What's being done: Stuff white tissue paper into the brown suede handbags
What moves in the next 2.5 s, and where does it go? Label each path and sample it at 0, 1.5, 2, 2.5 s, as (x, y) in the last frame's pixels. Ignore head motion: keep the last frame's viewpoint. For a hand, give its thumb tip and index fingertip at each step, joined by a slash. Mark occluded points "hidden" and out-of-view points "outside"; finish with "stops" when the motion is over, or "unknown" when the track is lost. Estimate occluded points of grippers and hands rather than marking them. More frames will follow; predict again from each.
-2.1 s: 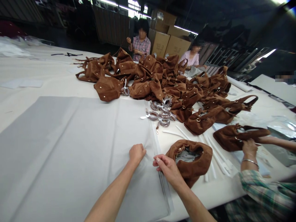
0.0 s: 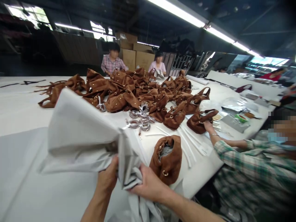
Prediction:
brown suede handbag: (166, 160) (167, 169) (164, 169) (160, 170)
white tissue paper sheet: (109, 148) (167, 141) (164, 138) (161, 135)
right hand: (128, 192)/(126, 169) (176, 167)/(169, 160) (170, 166)/(173, 168) (161, 162)/(156, 160)

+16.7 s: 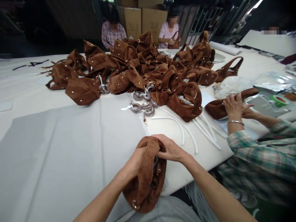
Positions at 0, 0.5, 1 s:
brown suede handbag: (146, 175) (145, 179) (142, 182)
white tissue paper sheet: (156, 163) (147, 166) (140, 175)
right hand: (158, 154)/(154, 139) (158, 171)/(155, 172) unknown

